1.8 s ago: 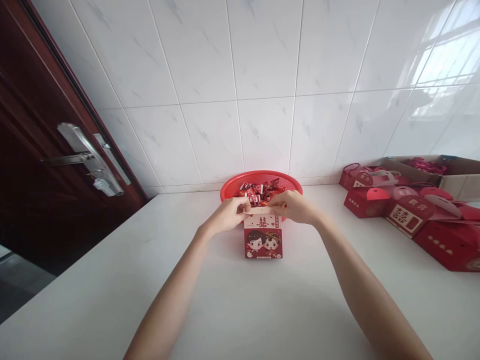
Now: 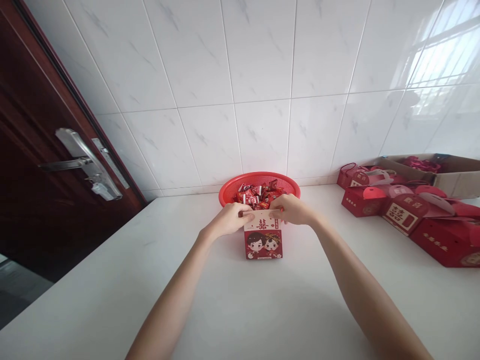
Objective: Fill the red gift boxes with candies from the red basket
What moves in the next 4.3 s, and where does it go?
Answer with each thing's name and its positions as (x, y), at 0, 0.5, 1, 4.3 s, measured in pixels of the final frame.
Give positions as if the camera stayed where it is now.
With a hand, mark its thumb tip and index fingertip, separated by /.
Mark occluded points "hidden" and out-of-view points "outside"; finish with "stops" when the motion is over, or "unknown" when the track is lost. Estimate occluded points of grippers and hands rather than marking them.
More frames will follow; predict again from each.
red gift box with cartoon couple and cream lid: (263, 235) (272, 236) (358, 222) (383, 208)
left hand: (256, 216)/(251, 223) (264, 215)/(256, 225) (276, 219)/(276, 213) (144, 193)/(143, 203)
right hand: (273, 215)/(277, 219) (276, 214)/(280, 219) (365, 204)/(365, 208) (258, 358)/(239, 306)

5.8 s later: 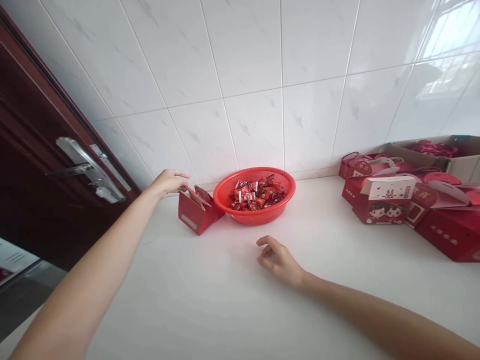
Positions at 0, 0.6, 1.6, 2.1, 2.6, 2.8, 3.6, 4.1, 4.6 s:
plain red gift box with oval window: (193, 213) (239, 235) (241, 244) stops
handful of dark red wrapped candies: hidden hidden hidden hidden hidden hidden (261, 200) (261, 188) (264, 185)
left hand: (196, 187)/(193, 181) (234, 200)/(230, 201) unknown
right hand: (259, 259)/(258, 248) (254, 264)/(255, 238) (257, 255)/(258, 237) (254, 261)/(255, 235) (254, 260)/(254, 236) (254, 259)/(253, 235) (254, 258)/(254, 236) (275, 224)/(269, 217) (266, 194)/(262, 181)

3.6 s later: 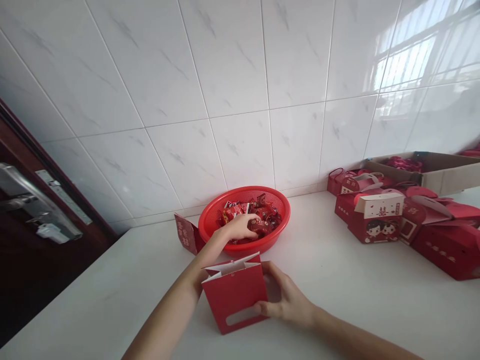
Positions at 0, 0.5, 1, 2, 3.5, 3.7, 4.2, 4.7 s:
handful of dark red wrapped candies: (255, 225) (255, 212) (257, 209) (256, 201) (256, 205) (260, 204) stops
left hand: (255, 237)/(261, 222) (256, 221)/(260, 203) (253, 219)/(260, 201) (253, 209)/(253, 196) (240, 209)/(253, 201) (242, 210)/(255, 200) (248, 205)/(252, 198) (254, 209)/(254, 201)
right hand: (255, 309)/(251, 274) (275, 258)/(268, 249) (261, 219)/(255, 203) unknown

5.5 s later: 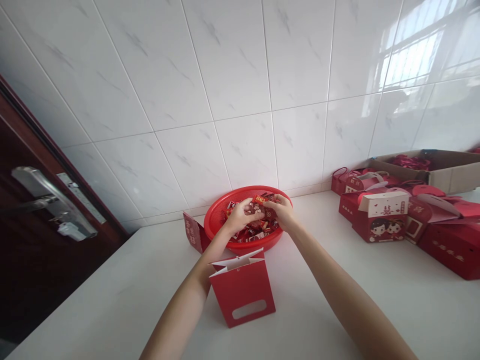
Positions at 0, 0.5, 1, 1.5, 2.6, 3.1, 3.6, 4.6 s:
left hand: (266, 213)/(261, 204) (256, 203)/(256, 195) (258, 205)/(259, 197) (253, 198)/(257, 204) (245, 208)/(246, 208) (247, 219)/(229, 223) (251, 240)/(250, 233) (243, 218)/(247, 215)

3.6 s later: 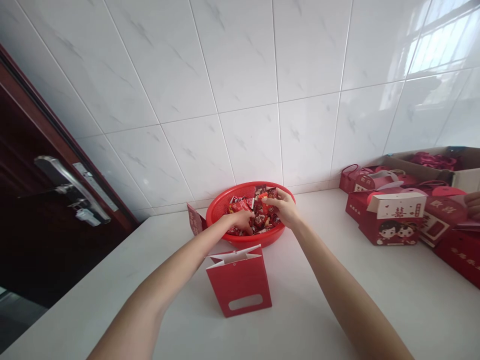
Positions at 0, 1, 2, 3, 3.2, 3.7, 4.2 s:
handful of dark red wrapped candies: (268, 197) (275, 193) (256, 203) (255, 226) (256, 227) (258, 232) (250, 248)
small bunch of red wrapped candies: hidden (244, 207) (219, 209) (217, 250) (222, 249) hidden hidden
bright red-orange wrapped candy: (263, 198) (270, 198) (248, 212) (245, 244) (246, 245) (248, 251) (241, 263)
left hand: (251, 235)/(251, 228) (244, 213)/(249, 210) (222, 213)/(222, 192) (227, 259)/(236, 243) (230, 257)/(241, 239) (226, 248)/(237, 249) (236, 273)/(246, 241)
right hand: (262, 198)/(267, 195) (269, 193)/(275, 190) (252, 210)/(250, 194) (255, 242)/(246, 223) (257, 243)/(246, 225) (258, 247)/(244, 232) (250, 261)/(232, 254)

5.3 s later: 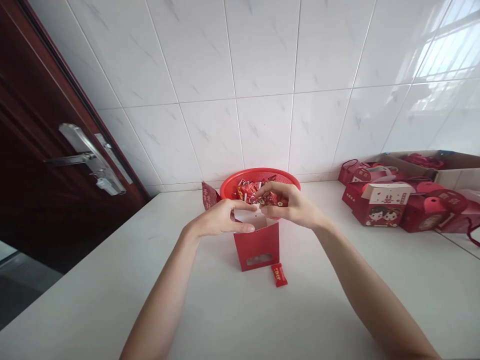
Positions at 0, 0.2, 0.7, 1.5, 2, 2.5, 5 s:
handful of dark red wrapped candies: (274, 201) (280, 234) (277, 273) (271, 214) (272, 191) (259, 201) hidden
bright red-orange wrapped candy: (279, 275) (279, 275) (279, 279) (257, 218) hidden hidden hidden
right hand: (262, 211)/(257, 201) (271, 252)/(260, 251) (279, 279)/(275, 277) (268, 217)/(257, 215) (268, 179)/(269, 182) (258, 196)/(253, 190) unknown

